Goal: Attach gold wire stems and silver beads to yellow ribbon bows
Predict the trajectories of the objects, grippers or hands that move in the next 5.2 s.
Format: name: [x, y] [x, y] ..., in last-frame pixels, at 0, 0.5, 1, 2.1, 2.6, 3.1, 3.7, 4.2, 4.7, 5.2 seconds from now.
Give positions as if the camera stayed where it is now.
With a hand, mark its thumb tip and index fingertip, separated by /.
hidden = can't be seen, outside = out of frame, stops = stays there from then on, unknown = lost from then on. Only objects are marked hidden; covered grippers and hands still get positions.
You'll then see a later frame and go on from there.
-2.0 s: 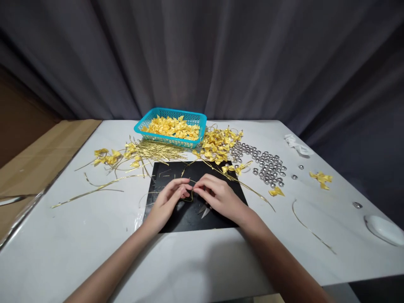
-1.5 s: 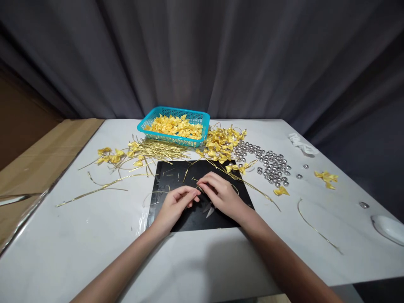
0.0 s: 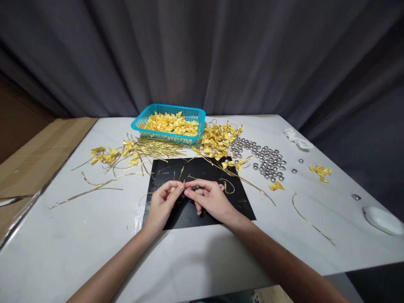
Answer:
thin gold wire tie: [184, 187] [185, 188] [185, 188] [185, 188] [186, 188] [185, 188] [184, 195] stops
left hand: [186, 184]/[184, 189] [186, 187]/[184, 193] [185, 187]/[184, 192] [182, 189]/[184, 189] [182, 193]/[186, 189] [182, 192]/[183, 192] [185, 191]/[182, 197] stops
right hand: [184, 191]/[182, 189] [184, 189]/[185, 190] [184, 189]/[188, 191] [184, 190]/[186, 191] [185, 189]/[187, 190] [186, 189]/[188, 190] [184, 195]/[187, 197] [186, 191]/[188, 192] [189, 195]/[186, 197] [187, 196]/[187, 199]

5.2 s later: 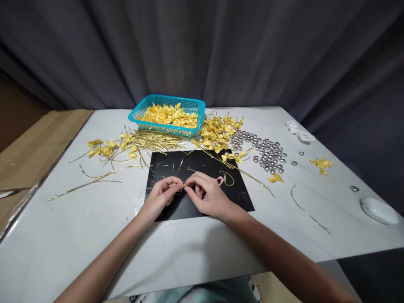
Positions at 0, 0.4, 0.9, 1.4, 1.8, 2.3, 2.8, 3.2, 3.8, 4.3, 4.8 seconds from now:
left hand: [187, 182]/[181, 188] [188, 184]/[183, 190] [189, 187]/[184, 193] [192, 187]/[185, 193] [190, 184]/[185, 191] [187, 182]/[182, 189] [187, 181]/[183, 188] [189, 184]/[185, 190] [186, 185]/[185, 191] [176, 182]/[175, 187] [179, 184]/[178, 187]
right hand: [187, 188]/[186, 191] [188, 186]/[188, 190] [188, 186]/[189, 192] [190, 185]/[190, 191] [190, 186]/[188, 188] [188, 183]/[186, 186] [194, 176]/[193, 180] [196, 175]/[194, 177] [193, 181]/[192, 185] [208, 167]/[206, 169] [194, 180]/[194, 184]

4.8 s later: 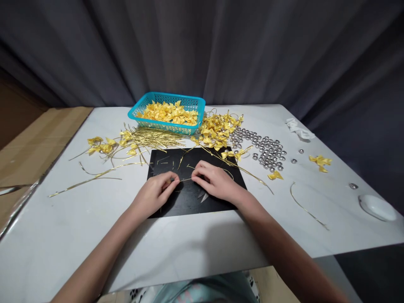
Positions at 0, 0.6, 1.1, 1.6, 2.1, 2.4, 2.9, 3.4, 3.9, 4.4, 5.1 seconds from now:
thin gold wire tie: [185, 180] [185, 178] [190, 182] [192, 180] [190, 178] [188, 177] [186, 172] [188, 175] [192, 181] [195, 183] [195, 183]
pink thread snips: [205, 195] [205, 195] [205, 195] [205, 195] [206, 186] [201, 179] [205, 193] [202, 190] stops
left hand: [179, 180]/[178, 184] [174, 181]/[174, 179] [189, 182]/[190, 186] [190, 180]/[188, 186] [190, 179]/[186, 185] [188, 176]/[184, 184] [183, 174]/[181, 182] [186, 177]/[182, 185] [190, 180]/[187, 189] [192, 183]/[189, 191] [192, 184]/[189, 192]
right hand: [193, 177]/[194, 181] [201, 172]/[201, 176] [194, 179]/[194, 183] [201, 178]/[201, 182] [207, 189]/[204, 187] [205, 185]/[204, 180] [201, 183]/[194, 194] [196, 180]/[201, 195] [193, 182]/[201, 197] [193, 183]/[200, 200] [193, 183]/[200, 200]

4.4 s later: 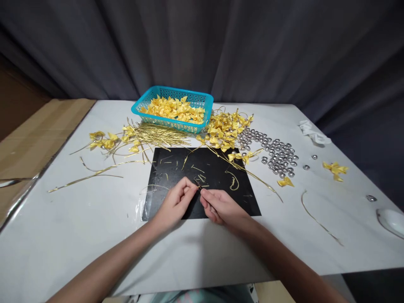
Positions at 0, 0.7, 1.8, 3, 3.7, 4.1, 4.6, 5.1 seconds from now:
thin gold wire tie: [199, 187] [200, 187] [200, 187] [201, 193] [202, 195] [204, 194] [199, 186] [186, 184]
pink thread snips: [207, 200] [208, 201] [208, 201] [222, 185] stops
left hand: [196, 187]/[193, 195] [197, 188]/[193, 196] [197, 187]/[193, 196] [200, 193]/[194, 202] [200, 196]/[195, 203] [202, 196]/[198, 205] [189, 195]/[188, 200] [184, 190]/[183, 196]
right hand: [198, 187]/[204, 205] [198, 188]/[205, 205] [198, 188]/[206, 206] [207, 190]/[205, 194] [208, 192]/[207, 197] [209, 191]/[208, 198] [250, 158]/[251, 161] [241, 153]/[243, 147]

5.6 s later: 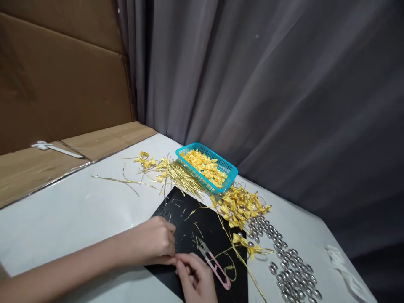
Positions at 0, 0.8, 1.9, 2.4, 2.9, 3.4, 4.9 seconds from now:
thin gold wire tie: [175, 255] [178, 261] hidden [202, 245] [203, 235] hidden [200, 230]
yellow ribbon bow: hidden hidden hidden [205, 163] [191, 246] [193, 249] [197, 245]
left hand: [180, 260]/[163, 262] [179, 262]/[166, 272] [218, 176]/[219, 172] [211, 163]/[209, 162] [196, 238]/[198, 237] [196, 244]/[197, 241] [197, 241]/[195, 243]
right hand: [180, 259]/[172, 257] [184, 273]/[174, 258] [200, 265]/[191, 266] [210, 264]/[201, 256] [202, 250]/[198, 241] [194, 249]/[193, 249] [206, 251]/[201, 239]

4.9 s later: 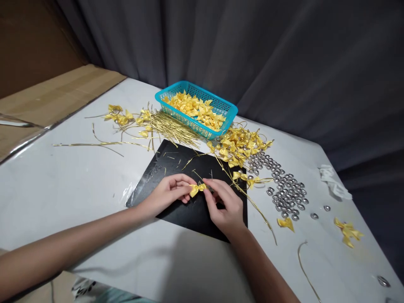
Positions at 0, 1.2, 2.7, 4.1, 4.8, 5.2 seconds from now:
thin gold wire tie: [199, 176] [199, 180] [189, 182] [193, 192] [192, 190] [194, 187]
yellow ribbon bow: [198, 189] [197, 184] [192, 185] [191, 195] [195, 188] [192, 188]
left hand: [197, 186]/[196, 187] [197, 190]/[196, 184] [189, 184]/[192, 180] [186, 192]/[183, 197] [191, 190]/[187, 195] [187, 187]/[183, 193]
right hand: [208, 192]/[201, 183] [203, 188]/[200, 189] [240, 184]/[231, 178] [201, 193]/[199, 199] [194, 193]/[193, 198] [200, 193]/[198, 196]

